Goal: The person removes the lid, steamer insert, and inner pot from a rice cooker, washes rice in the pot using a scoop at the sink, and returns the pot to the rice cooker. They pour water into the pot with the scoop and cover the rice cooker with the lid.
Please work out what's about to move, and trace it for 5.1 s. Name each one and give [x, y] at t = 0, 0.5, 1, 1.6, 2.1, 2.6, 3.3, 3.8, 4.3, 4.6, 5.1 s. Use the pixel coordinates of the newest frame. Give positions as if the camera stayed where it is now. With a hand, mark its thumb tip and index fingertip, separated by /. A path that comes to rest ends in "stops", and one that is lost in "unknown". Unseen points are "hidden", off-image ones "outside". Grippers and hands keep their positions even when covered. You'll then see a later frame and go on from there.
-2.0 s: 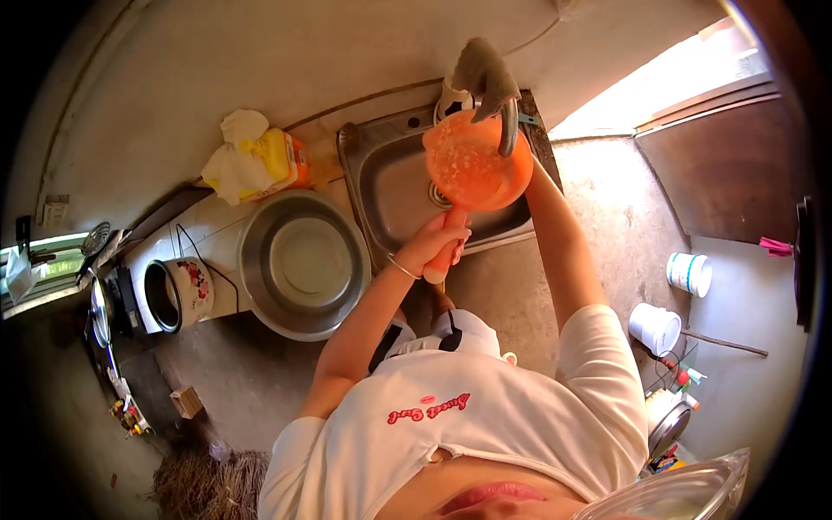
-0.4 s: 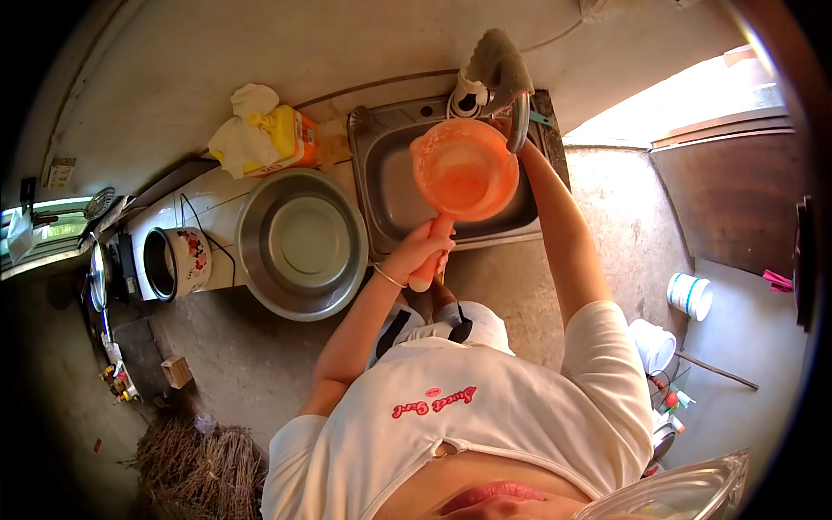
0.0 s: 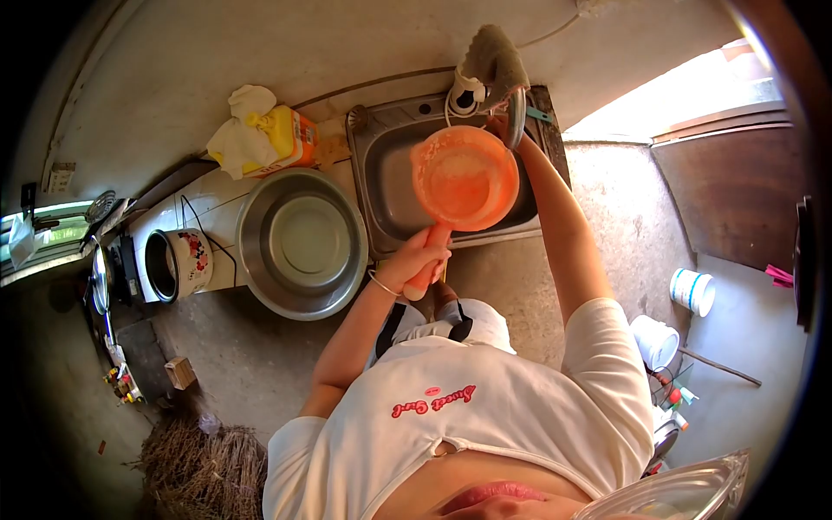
orange plastic water scoop: [463, 183] [440, 191] [417, 200] [224, 273] [153, 287] [140, 266] [141, 270] [150, 281] [154, 298] [202, 345] [334, 355]
right hand: [482, 114]/[486, 124] [497, 102]/[491, 113] [496, 236]/[480, 246] [239, 297]/[241, 304] [167, 302]/[176, 305] [148, 285]/[158, 281] [149, 296]/[154, 284] [156, 305]/[163, 298] [159, 318]/[163, 314] [207, 363]/[204, 353] [389, 371]/[383, 364]

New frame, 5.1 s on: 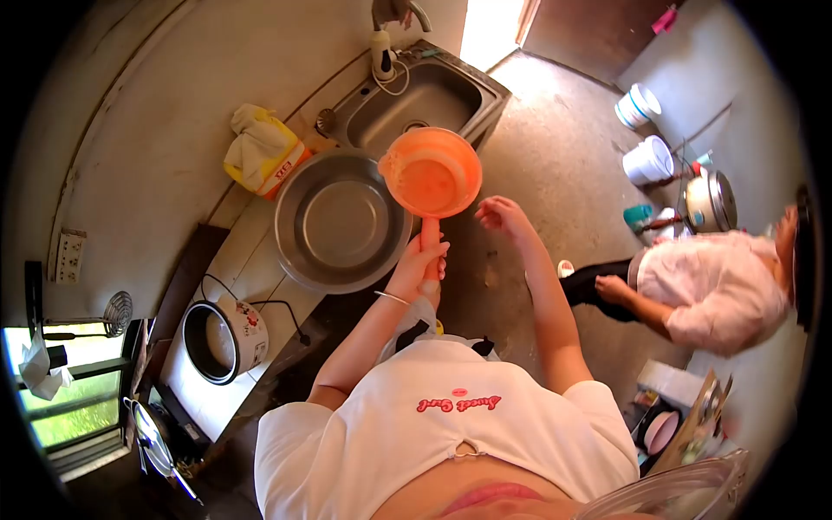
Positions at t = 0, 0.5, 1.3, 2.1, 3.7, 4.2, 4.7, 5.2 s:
orange plastic water scoop: [432, 178] [426, 85] [421, 52] [405, 65] [418, 71] [324, 187] [225, 309] [179, 336]
left hand: [445, 242]/[442, 233] [443, 125]/[436, 126] [453, 73]/[446, 78] [447, 82]/[435, 85] [455, 93]/[447, 95] [382, 185]/[383, 186] [301, 359]/[313, 350] [246, 417]/[251, 408]
right hand: [484, 203]/[476, 208] [435, 61]/[433, 66] [395, 76]/[395, 80] [397, 76]/[394, 81] [430, 62]/[432, 69] [356, 189]/[353, 213] [249, 299]/[259, 307] [193, 336]/[204, 336]

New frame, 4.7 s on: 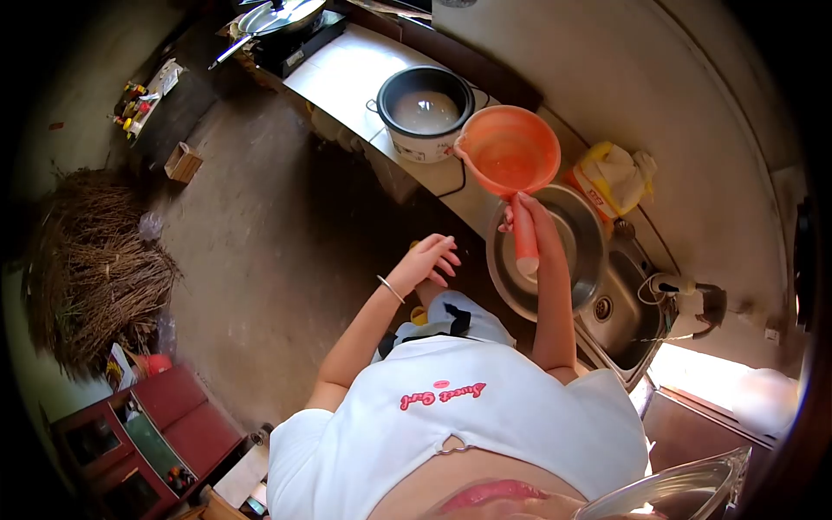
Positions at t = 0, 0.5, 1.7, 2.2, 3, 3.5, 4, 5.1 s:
orange plastic water scoop: [510, 157] [460, 80] [446, 95] [537, 209] [656, 342] [658, 330] [663, 333] [660, 336]
left hand: [449, 235]/[454, 245] [356, 145]/[365, 151] [359, 160]/[364, 173] [496, 249]/[498, 261] [631, 351]/[627, 348] [639, 347]/[634, 346] [647, 353]/[642, 352] [645, 356]/[639, 353]
right hand: [523, 191]/[508, 197] [467, 101]/[462, 113] [429, 120]/[441, 126] [515, 242]/[501, 227] [640, 368]/[637, 365] [683, 365]/[680, 357] [648, 288]/[648, 285] [656, 299]/[653, 299]

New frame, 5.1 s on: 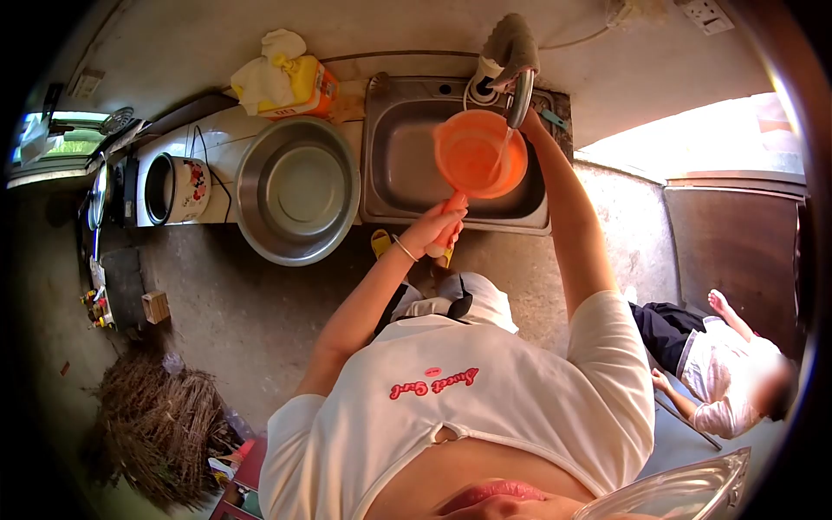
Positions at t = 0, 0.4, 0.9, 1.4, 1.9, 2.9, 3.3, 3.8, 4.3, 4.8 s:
orange plastic water scoop: [478, 160] [478, 161] [450, 161] [234, 226] [174, 242] [136, 193] [134, 197] [126, 200] [149, 226] [177, 244]
left hand: [462, 206]/[466, 204] [462, 205]/[466, 205] [435, 211]/[444, 209] [253, 276]/[270, 276] [171, 284]/[179, 278] [117, 268]/[116, 259] [138, 245]/[143, 239] [144, 215]/[155, 216] [150, 210]/[157, 215] [152, 206]/[156, 212]
right hand: [503, 106]/[502, 108] [504, 105]/[498, 112] [531, 127]/[526, 135] [250, 256]/[249, 260] [185, 261]/[191, 266] [141, 214]/[150, 212] [137, 222]/[148, 214] [131, 229]/[137, 217] [149, 239]/[153, 234] [176, 265]/[179, 259]

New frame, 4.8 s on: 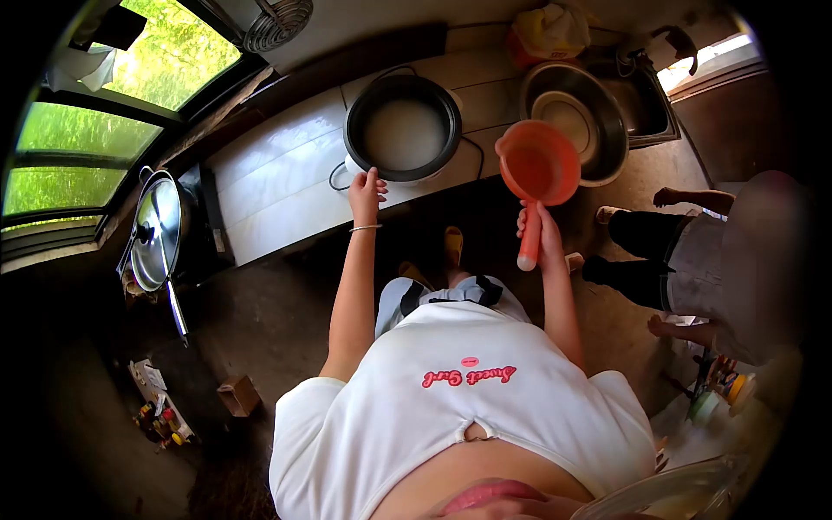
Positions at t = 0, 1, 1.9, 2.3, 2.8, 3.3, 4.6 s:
orange plastic water scoop: [538, 168] [536, 166] [534, 166] [540, 160] [543, 158] [578, 182] [684, 99]
left hand: [376, 163]/[381, 173] [388, 168]/[392, 181] [384, 166]/[389, 178] [399, 203]/[399, 210] [420, 219]/[417, 217] [531, 217]/[536, 236] [688, 126]/[682, 127]
right hand: [541, 198]/[524, 199] [540, 196]/[523, 198] [539, 197]/[523, 199] [544, 190]/[526, 191] [546, 195]/[528, 194] [563, 204]/[543, 198] [654, 67]/[650, 69]

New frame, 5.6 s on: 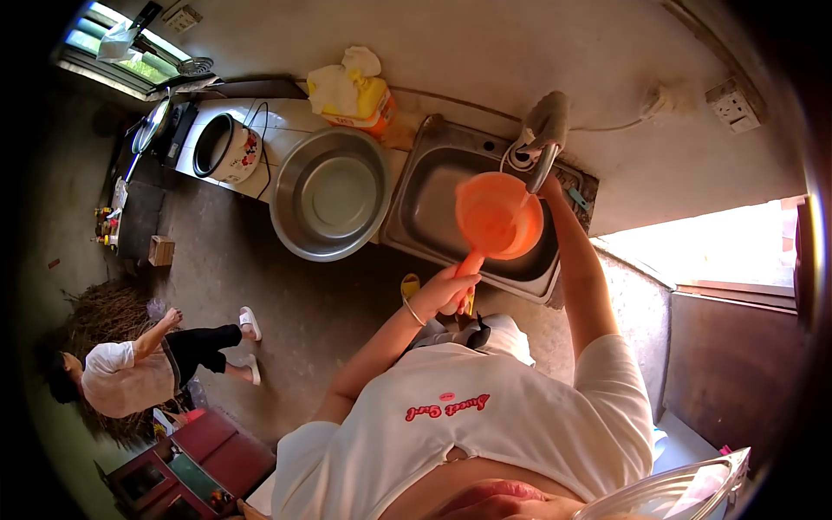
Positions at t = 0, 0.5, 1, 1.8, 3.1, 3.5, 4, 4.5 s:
orange plastic water scoop: [497, 220] [492, 227] [496, 227] [409, 203] [182, 139] [176, 137] [179, 124] [273, 124]
left hand: [478, 273]/[480, 269] [476, 277]/[478, 276] [480, 280]/[482, 278] [411, 267]/[418, 262] [183, 158]/[183, 151] [182, 161]/[181, 152] [186, 158]/[189, 148] [264, 154]/[275, 154]
right hand: [536, 165]/[528, 165] [532, 169]/[533, 174] [530, 169]/[531, 178] [532, 205]/[527, 214] [419, 256]/[421, 260] [413, 262]/[425, 262] [443, 286]/[450, 282] [432, 285]/[434, 288]

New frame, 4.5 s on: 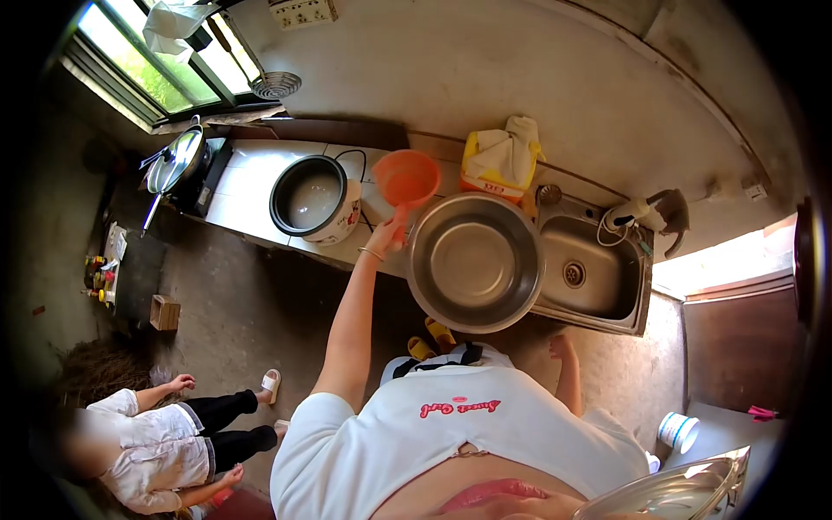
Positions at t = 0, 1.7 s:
left hand: [400, 216]/[401, 216] outside
right hand: [545, 337]/[543, 340] outside

